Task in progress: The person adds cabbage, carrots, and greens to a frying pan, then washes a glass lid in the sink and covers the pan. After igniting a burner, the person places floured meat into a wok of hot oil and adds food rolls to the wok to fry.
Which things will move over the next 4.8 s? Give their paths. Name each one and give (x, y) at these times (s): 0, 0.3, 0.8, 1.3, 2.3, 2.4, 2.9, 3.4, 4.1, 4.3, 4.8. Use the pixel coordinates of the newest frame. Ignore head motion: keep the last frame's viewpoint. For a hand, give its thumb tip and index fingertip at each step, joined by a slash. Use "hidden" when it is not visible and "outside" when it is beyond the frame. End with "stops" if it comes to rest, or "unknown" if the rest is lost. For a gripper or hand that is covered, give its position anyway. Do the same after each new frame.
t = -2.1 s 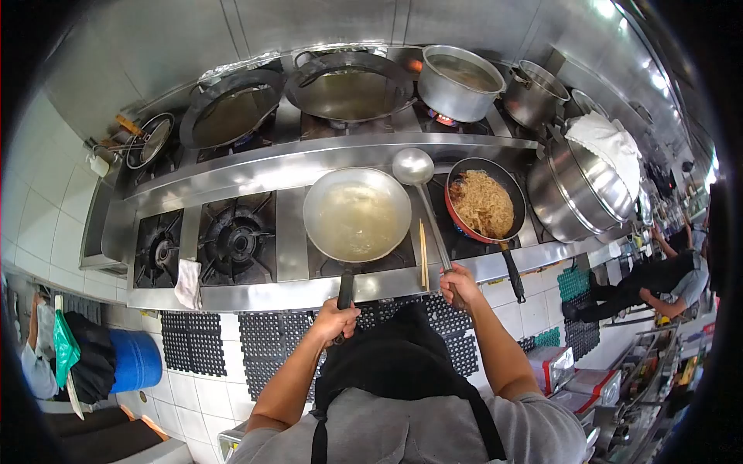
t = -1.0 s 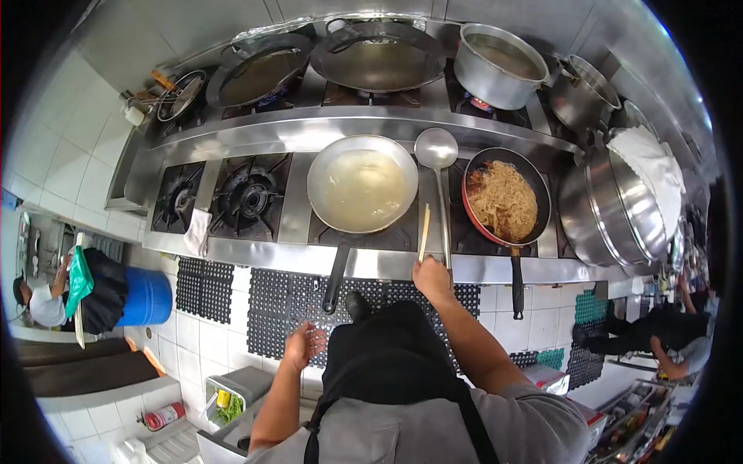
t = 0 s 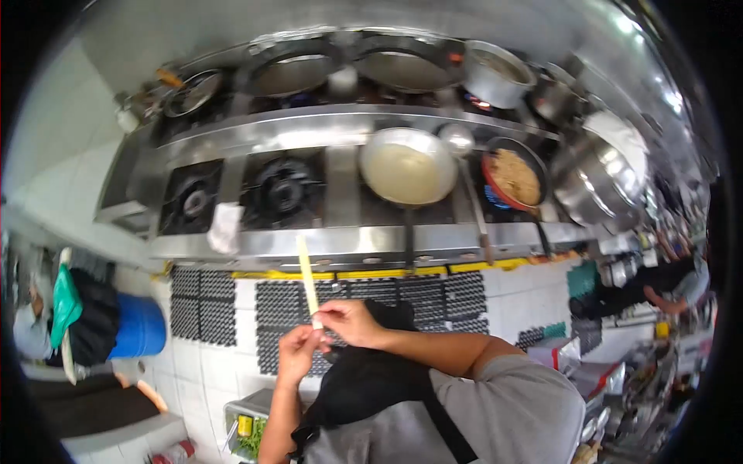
pair of wooden chopsticks: (309, 282) (280, 251) (165, 176) (167, 138) hidden hidden hidden hidden hidden hidden (167, 135)
steel container of shredded cabbage: hidden hidden hidden hidden hidden hidden hidden hidden hidden outside (467, 368)
left hand: (318, 332)/(323, 331) (289, 303)/(295, 306) (170, 203)/(174, 203) (162, 149)/(169, 151) unknown
right hand: (318, 315)/(316, 315) (284, 290)/(283, 288) (256, 242)/(257, 245) (279, 296)/(278, 303) outside unknown

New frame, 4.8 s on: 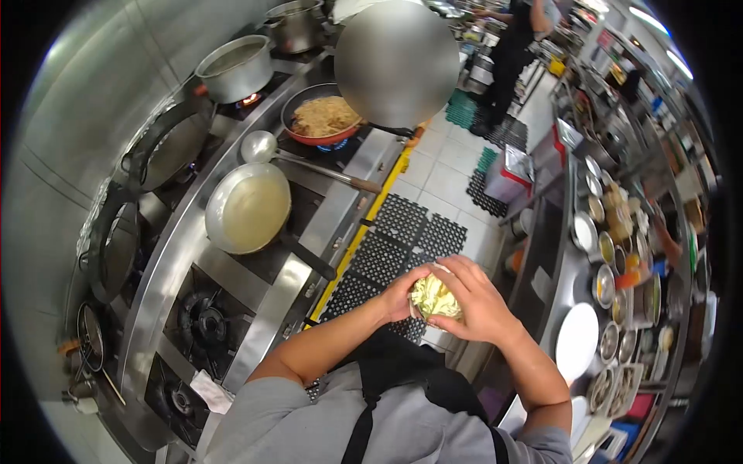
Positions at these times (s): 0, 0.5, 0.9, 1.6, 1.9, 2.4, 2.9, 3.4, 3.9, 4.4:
steel container of shredded cabbage: (438, 298) (413, 164) (419, 127) (354, 94) (335, 89) (350, 116) (371, 153) (343, 110) (328, 94) (321, 110)
handful of shredded cabbage: hidden hidden hidden (342, 84) (311, 59) (304, 112) (312, 113) stops
left hand: (427, 267)/(449, 271) (395, 170)/(418, 172) (391, 139)/(407, 138) (326, 92)/(341, 94) (310, 91)/(322, 88) (326, 135)/(330, 125) (351, 182)/(350, 168) (321, 110)/(323, 111) (306, 96)/(312, 98) (299, 117)/(304, 116)
right hand: (435, 320)/(438, 272) (421, 189)/(407, 163) (421, 137)/(409, 124) (345, 77)/(335, 70) (313, 48)/(305, 44) (300, 101)/(289, 102) (320, 87)/(308, 86) (355, 97)/(329, 90) (320, 66)/(312, 67) (311, 90)/(301, 87)

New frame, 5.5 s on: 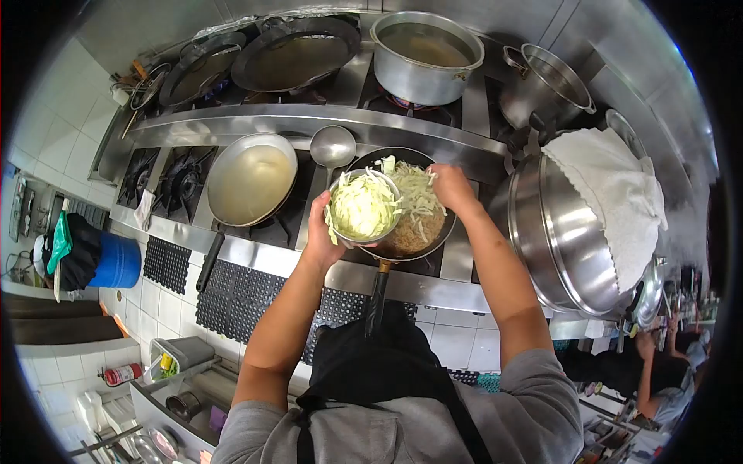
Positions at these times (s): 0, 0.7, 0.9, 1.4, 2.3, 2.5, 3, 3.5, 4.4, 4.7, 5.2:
steel container of shredded cabbage: (363, 208) (274, 254) (207, 306) (158, 387) hidden hidden hidden hidden hidden hidden hidden
steel container of carrot strips: hidden hidden hidden hidden hidden hidden (91, 453) (110, 364) (349, 220) (312, 227) (232, 284)
handful of carrot strips: hidden hidden hidden hidden hidden hidden hidden hidden (396, 188) (435, 214) (426, 219)
left hand: (323, 189)/(360, 185) (231, 250)/(268, 230) (179, 303)/(204, 283) (136, 403)/(144, 403) unknown
right hand: (436, 178)/(429, 172) (281, 220)/(267, 185) (206, 303)/(202, 278) (159, 378)/(156, 374) unknown

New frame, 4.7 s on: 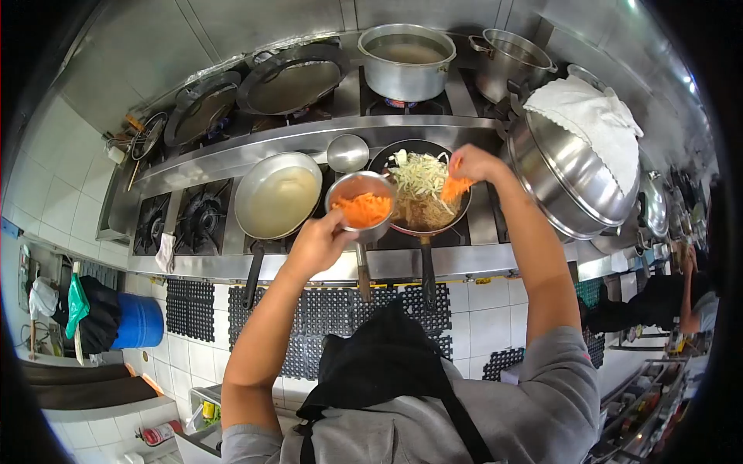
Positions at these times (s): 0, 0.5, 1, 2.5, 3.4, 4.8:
steel container of carrot strips: (361, 206) (288, 284) (290, 311) hidden hidden hidden
steel container of chopped greens: hidden hidden hidden hidden outside (398, 240)
handful of carrot strips: (455, 183) (447, 194) (443, 199) stops
left hand: (352, 236)/(342, 229) (287, 311)/(281, 308) (291, 335)/(283, 335) unknown
right hand: (453, 178)/(454, 175) (453, 165)/(446, 162) (458, 188)/(443, 180) (207, 373)/(205, 374) (175, 415)/(174, 415) (437, 165)/(437, 159)

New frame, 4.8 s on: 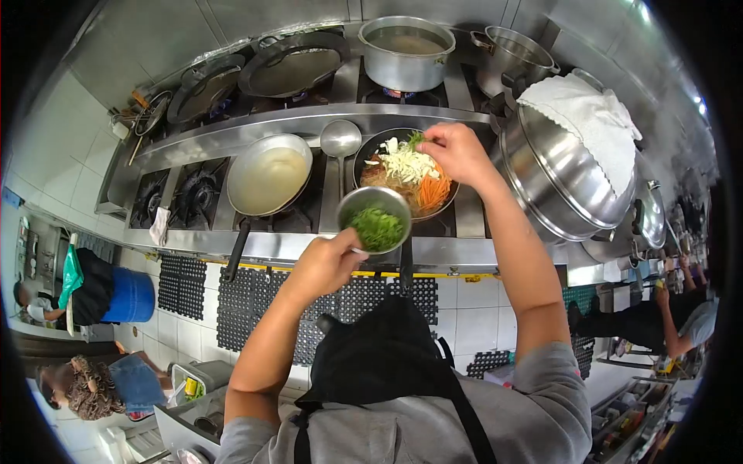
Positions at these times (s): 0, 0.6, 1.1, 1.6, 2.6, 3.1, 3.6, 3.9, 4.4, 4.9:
steel container of chopped greens: (374, 220) (300, 286) (315, 274) (204, 413) hidden hidden hidden hidden hidden hidden
pinch of chopped greens: (417, 140) (407, 164) (402, 178) (402, 178) (402, 178) (402, 178) (402, 178) (402, 178) hidden hidden
left hand: (364, 256)/(355, 250) (302, 307)/(296, 309) (314, 302)/(306, 303) (216, 443)/(212, 444) outside (289, 369)/(284, 351) (312, 342)/(306, 326) (307, 328)/(306, 315) (285, 372)/(291, 359) (334, 393)/(339, 383)
right hand: (417, 148)/(418, 143) (420, 146)/(419, 145) (336, 245)/(334, 243) (196, 401)/(187, 403) (285, 364)/(287, 357) (365, 335)/(372, 334) (416, 256)/(397, 264) (406, 257)/(393, 267) (328, 361)/(339, 363) (362, 405)/(363, 404)

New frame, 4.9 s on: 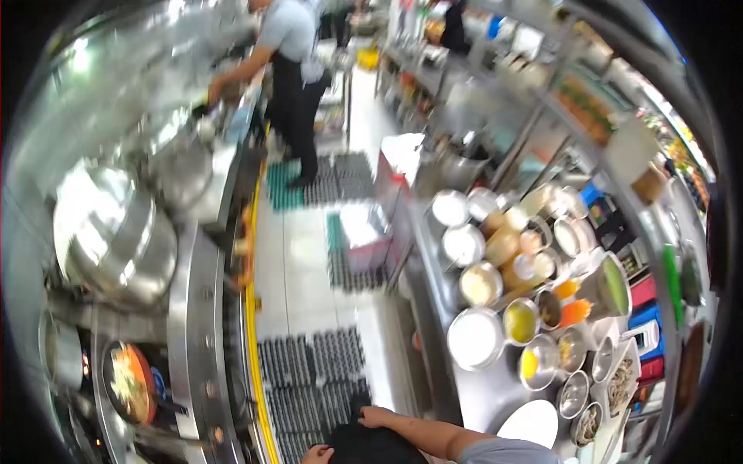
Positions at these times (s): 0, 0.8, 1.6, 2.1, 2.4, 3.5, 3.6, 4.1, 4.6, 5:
glass lid with black knob: hidden hidden outside outside outside (277, 270) (271, 344) outside hidden hidden
left hand: (335, 450)/(330, 443) (300, 226)/(302, 227) outside outside outside (273, 286)/(276, 281) (274, 344)/(274, 338) outside unknown
right hand: (359, 414)/(364, 410) (431, 114)/(429, 104) (542, 97)/(543, 86) (543, 103)/(544, 95) (541, 102)/(545, 97) (304, 135)/(287, 130) (259, 207)/(241, 206) outside unknown

